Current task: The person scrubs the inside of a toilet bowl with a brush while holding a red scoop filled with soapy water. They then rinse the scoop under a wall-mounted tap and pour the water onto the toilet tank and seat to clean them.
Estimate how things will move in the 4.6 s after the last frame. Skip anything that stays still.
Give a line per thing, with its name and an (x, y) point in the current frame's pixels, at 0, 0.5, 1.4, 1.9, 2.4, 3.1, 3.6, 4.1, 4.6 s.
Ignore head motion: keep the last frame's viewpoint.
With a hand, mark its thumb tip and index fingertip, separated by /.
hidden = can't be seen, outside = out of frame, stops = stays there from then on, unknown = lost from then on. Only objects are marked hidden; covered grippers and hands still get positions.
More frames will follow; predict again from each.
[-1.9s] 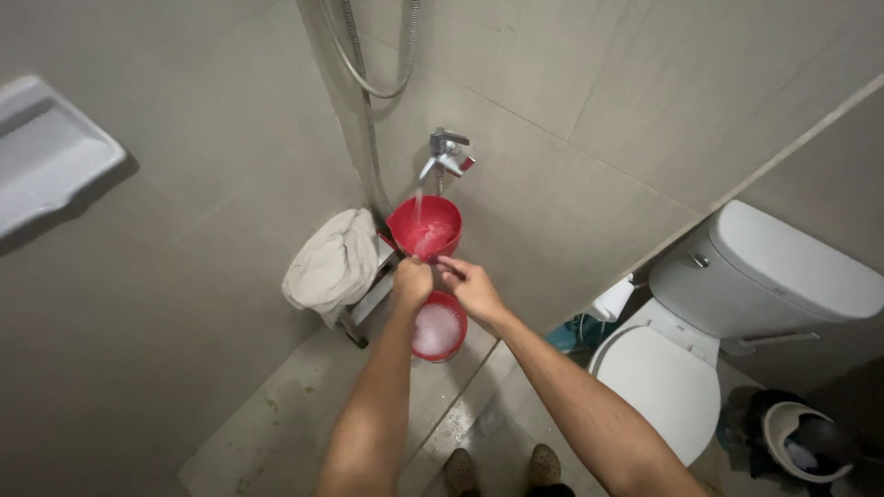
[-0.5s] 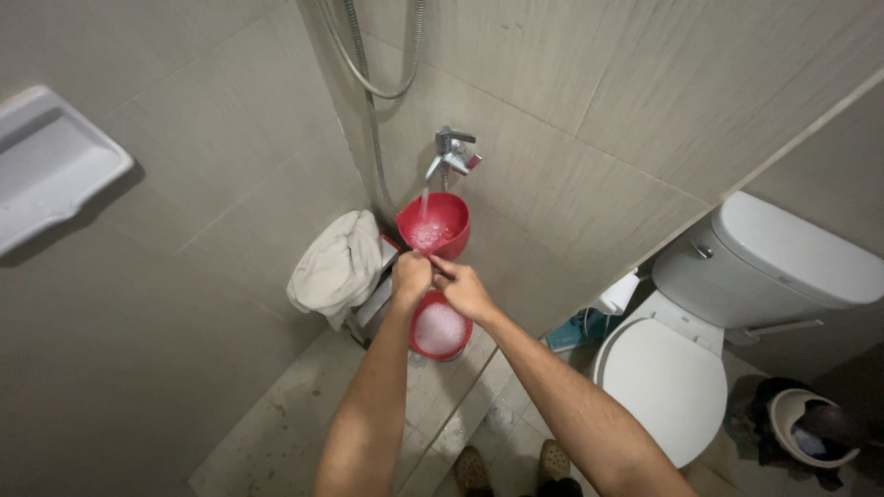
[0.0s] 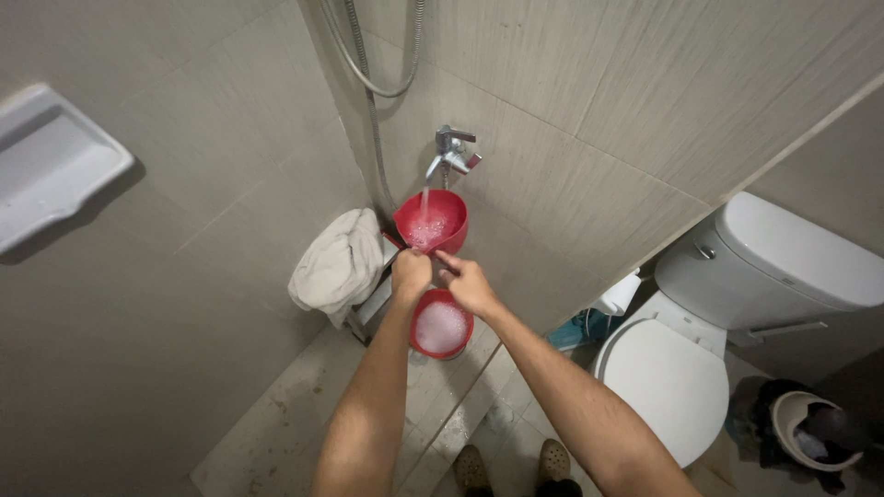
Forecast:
left hand: (419, 253)/(419, 257) (417, 251)/(419, 258) (415, 255)/(415, 260) (414, 255)/(414, 260) (418, 247)/(407, 263) (421, 246)/(410, 260) (421, 244)/(408, 260) (418, 245)/(403, 260) (416, 246)/(401, 261)
right hand: (441, 271)/(436, 249) (447, 275)/(443, 253) (453, 271)/(447, 254) (457, 273)/(450, 256) (459, 276)/(451, 261) (465, 279)/(457, 268) (463, 279)/(456, 268) (466, 283)/(459, 273) (476, 287)/(468, 275)

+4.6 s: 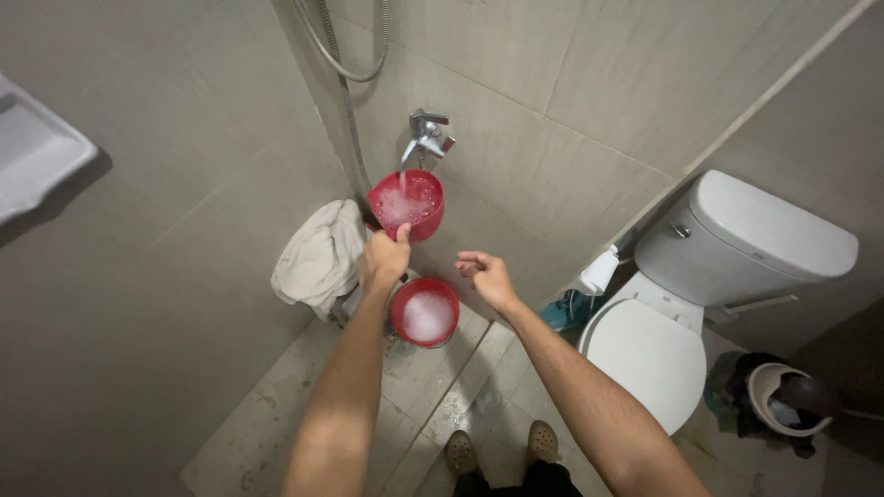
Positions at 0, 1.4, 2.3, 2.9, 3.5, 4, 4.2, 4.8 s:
red plastic water scoop: (406, 206) (581, 323) (698, 339) (723, 324) (723, 327) (745, 326) (751, 330) (763, 348)
left hand: (406, 227)/(392, 242) (567, 360)/(540, 358) (693, 370)/(662, 373) (731, 348)/(709, 359) (730, 344)/(710, 357) (749, 342)/(728, 352) (753, 346)/(732, 355) (768, 365)/(745, 374)
right hand: (466, 267)/(459, 256) (618, 354)/(607, 343) (747, 395)/(743, 374) (753, 372)/(759, 353) (772, 392)/(773, 377) (750, 405)/(751, 388) (753, 412)/(756, 394) (746, 430)/(749, 413)

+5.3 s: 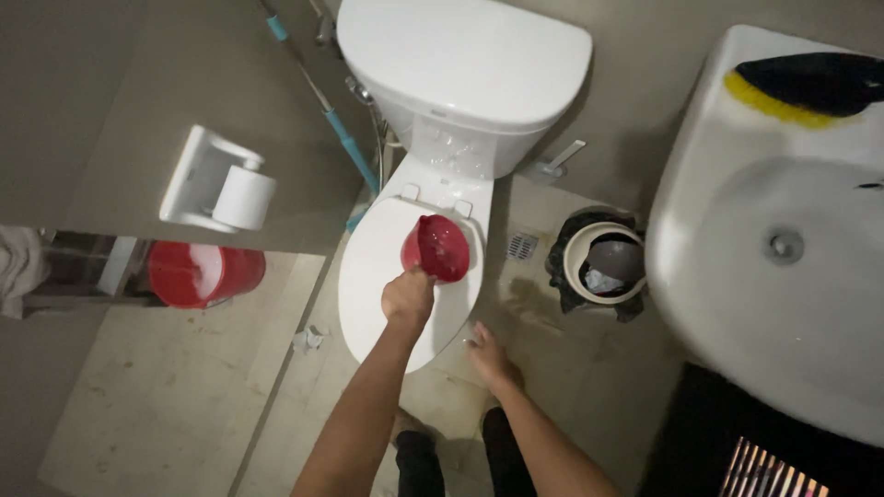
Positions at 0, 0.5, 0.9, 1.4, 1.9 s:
red plastic water scoop: (437, 250) (412, 274) (356, 336) (274, 374) (273, 313)
white toilet lid: (410, 282) (410, 282) (418, 282) (418, 273) (419, 164)
left hand: (435, 279)/(419, 283) (401, 313)/(390, 321) (353, 381)/(348, 385) (280, 430)/(277, 427) (274, 378)/(275, 379)
right hand: (469, 342)/(480, 321) (449, 364)/(458, 346) (419, 353)/(432, 351) (445, 335)/(439, 340) (479, 173)/(487, 199)

